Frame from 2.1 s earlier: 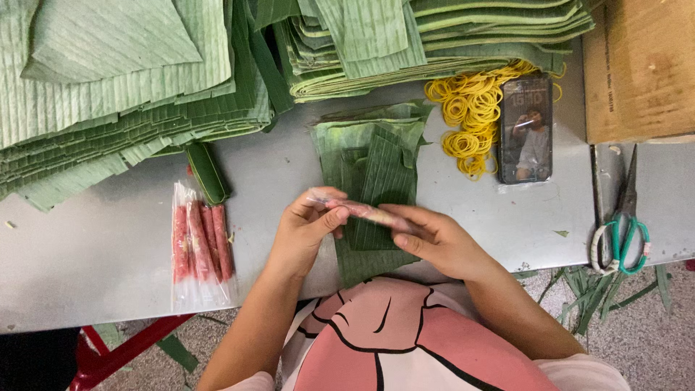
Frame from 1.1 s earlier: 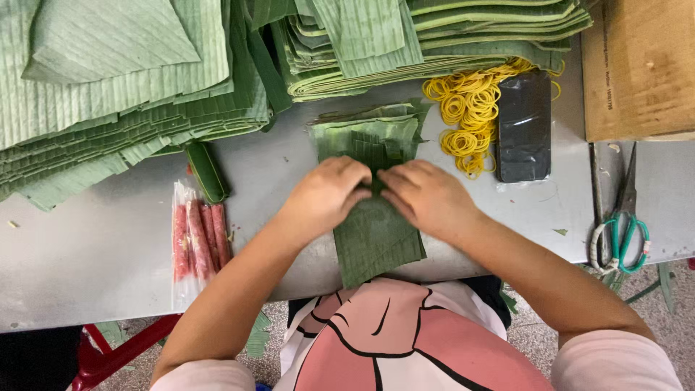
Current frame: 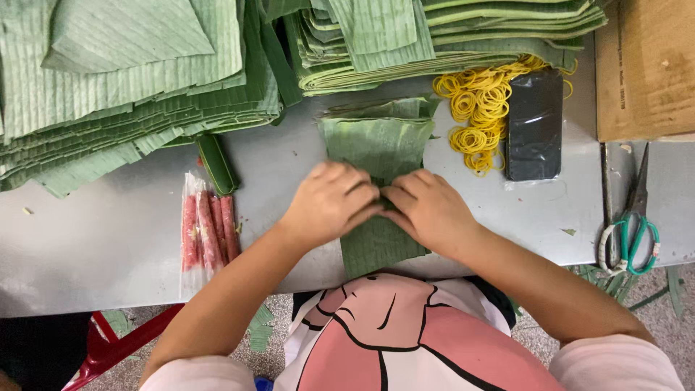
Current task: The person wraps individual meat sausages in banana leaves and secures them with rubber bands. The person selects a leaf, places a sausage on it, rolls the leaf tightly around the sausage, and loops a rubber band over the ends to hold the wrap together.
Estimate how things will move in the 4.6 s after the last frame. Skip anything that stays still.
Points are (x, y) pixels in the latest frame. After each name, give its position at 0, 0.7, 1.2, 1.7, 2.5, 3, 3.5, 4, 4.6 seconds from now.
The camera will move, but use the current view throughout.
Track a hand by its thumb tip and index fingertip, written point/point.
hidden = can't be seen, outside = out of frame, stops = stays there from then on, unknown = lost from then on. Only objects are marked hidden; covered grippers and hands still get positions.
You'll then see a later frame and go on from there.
banana leaf wrapper: (378, 174) (378, 156) (376, 137) (382, 178) (414, 220) (404, 213) (417, 242) (432, 234) (418, 239)
left hand: (375, 212)/(374, 192) (369, 178)/(368, 158) (368, 158)/(366, 131) (402, 191)/(398, 157) (395, 283)/(403, 168) (405, 248)/(401, 185) (403, 246)/(423, 218) (408, 264)/(433, 211) (419, 274)/(405, 196)
right hand: (386, 216)/(385, 192) (388, 180)/(383, 155) (402, 165)/(386, 135) (402, 198)/(409, 149) (413, 264)/(416, 210) (402, 262)/(394, 220) (397, 260)/(401, 228) (447, 215)/(437, 206) (462, 154)/(464, 148)

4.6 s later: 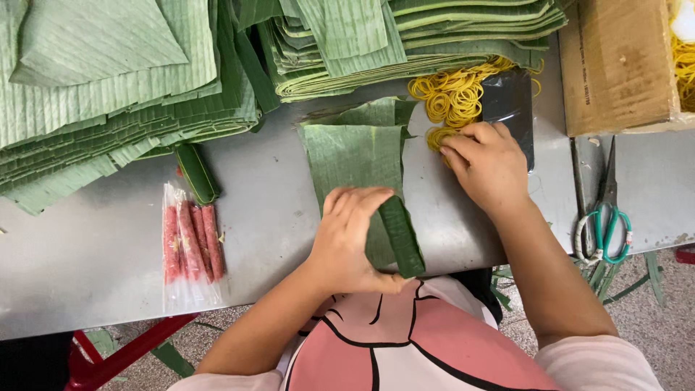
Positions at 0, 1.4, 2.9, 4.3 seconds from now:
banana leaf wrapper: (401, 236) (382, 205) (216, 175) (229, 179)
yellow rubber band: hidden (380, 202) hidden (230, 178)
banana leaf wrapper: hidden (349, 34) (333, 40) (314, 123)
left hand: (404, 271)/(386, 194) (380, 230)/(391, 172) (257, 210)/(216, 160) (308, 153)/(316, 159)
right hand: (444, 150)/(446, 143) (394, 248)/(394, 238) (338, 65)/(323, 7) (452, 143)/(438, 114)

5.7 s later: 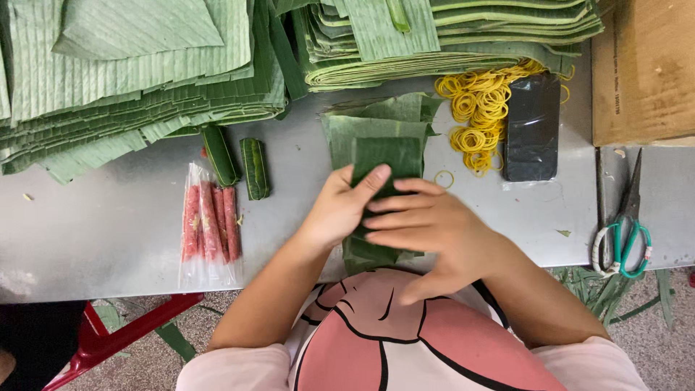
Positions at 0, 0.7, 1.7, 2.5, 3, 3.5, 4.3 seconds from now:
banana leaf wrapper: (386, 190) (400, 198) (379, 167) stops
dark banana leaf liner: (388, 168) (448, 186) (390, 157) stops
plastic-wrapped pink sausage: (191, 222) (191, 222) (191, 222) (191, 222) (196, 198) (384, 187) (384, 201)
left hand: (384, 166)/(399, 173) (369, 274)/(361, 218) (185, 161)/(185, 151) (167, 244)/(153, 233) (214, 221)/(200, 204) (351, 183)/(358, 173) (372, 228)/(374, 208)
right hand: (389, 276)/(373, 224) (452, 186)/(447, 171) (385, 222)/(362, 197) (381, 224)/(360, 195) (364, 231)/(361, 196) (419, 193)/(405, 201) (396, 225)/(390, 202)

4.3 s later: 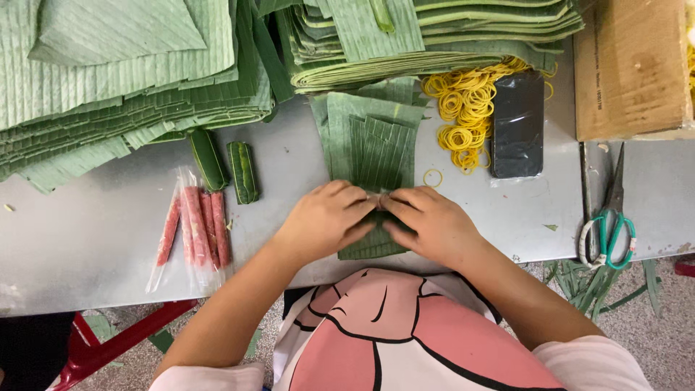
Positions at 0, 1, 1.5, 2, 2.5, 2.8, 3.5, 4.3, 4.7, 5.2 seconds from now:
banana leaf wrapper: (372, 163) (372, 163) (371, 149) (373, 154) (373, 155) (377, 152) (381, 145) (374, 134) (369, 127) (371, 112)
dark banana leaf liner: (381, 161) (380, 146) (367, 163) (367, 185) (367, 185) (376, 179) (381, 186) hidden hidden hidden
left hand: (367, 227)/(368, 207) (374, 166)/(367, 153) (364, 250)/(365, 226) (363, 247)/(370, 218) (353, 239)/(364, 216) (377, 191)/(366, 181) (377, 203)/(384, 167) (366, 170)/(367, 149) (365, 151)/(364, 128) (365, 138)/(364, 101)
right hand: (391, 224)/(384, 201) (387, 169)/(387, 150) (387, 180)/(382, 155) (399, 243)/(383, 186) (406, 234)/(384, 186) (388, 190)/(399, 179) (388, 200)/(387, 177) (381, 168)/(382, 145) (379, 150)/(377, 123) (378, 135)/(376, 103)

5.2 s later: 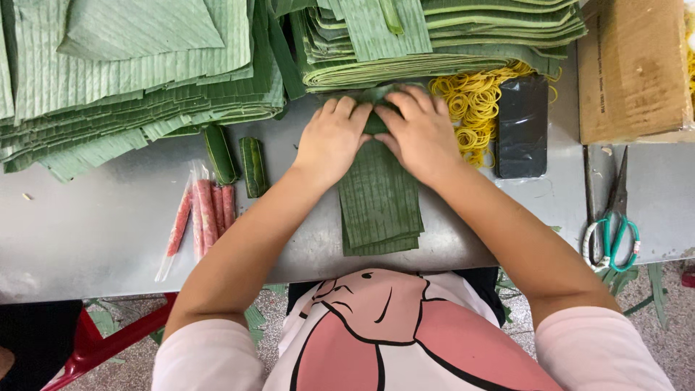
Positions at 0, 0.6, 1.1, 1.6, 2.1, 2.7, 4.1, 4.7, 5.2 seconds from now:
banana leaf wrapper: (375, 114) (384, 176) (424, 200) (431, 223) (421, 199) (442, 234) (394, 184) (393, 210) (394, 220)
yellow rubber band: (436, 174) (436, 174) (436, 174) (436, 174) (436, 174) (436, 174) (377, 189) (402, 211) (407, 227)
left hand: (369, 140)/(368, 104) (395, 181)/(388, 167) (402, 251)/(407, 151) (412, 229)/(425, 183) (423, 238)/(414, 176) (417, 260)/(439, 194) (386, 230)/(379, 148) (411, 233)/(358, 174) (395, 266)/(398, 174)
right hand: (382, 137)/(379, 106) (404, 218)/(399, 168) (424, 239)/(425, 170) (419, 233)/(413, 205) (438, 233)/(435, 194) (443, 203)/(435, 197) (399, 234)/(404, 232) (415, 200)/(402, 154) (412, 205)/(388, 195)

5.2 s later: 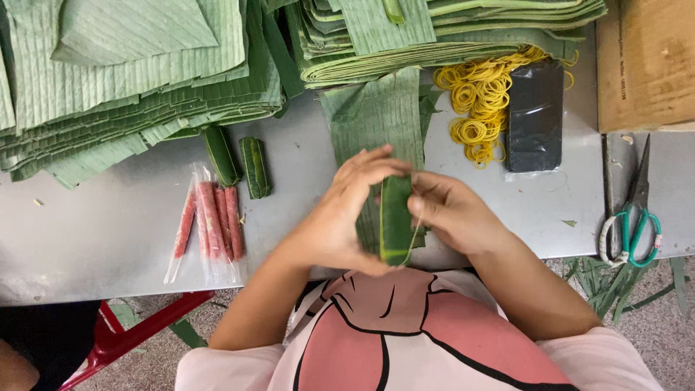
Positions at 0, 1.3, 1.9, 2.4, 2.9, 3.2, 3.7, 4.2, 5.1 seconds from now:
banana leaf wrapper: (395, 217) (265, 168) stops
yellow rubber band: (413, 223) (272, 163) stops
long pale banana leaf strip: (390, 24) (317, 101) (205, 154) (157, 177) (221, 156) (264, 25) (332, 175) (398, 58) (387, 232)
broad banana leaf piece: (132, 28) (132, 28) (132, 28) (190, 51) (233, 68) (315, 112) (322, 107) (419, 138) (420, 192)
left hand: (399, 263)/(402, 168) (345, 142)/(350, 130) (201, 139)/(200, 121) (168, 198)/(177, 152) (195, 160)/(233, 114) (314, 135)/(317, 111) (328, 131)/(350, 134) (396, 159)/(407, 160) (392, 179)/(409, 171)
right hand: (418, 200)/(393, 190) (391, 140)/(394, 125) (431, 117)/(420, 118) unknown

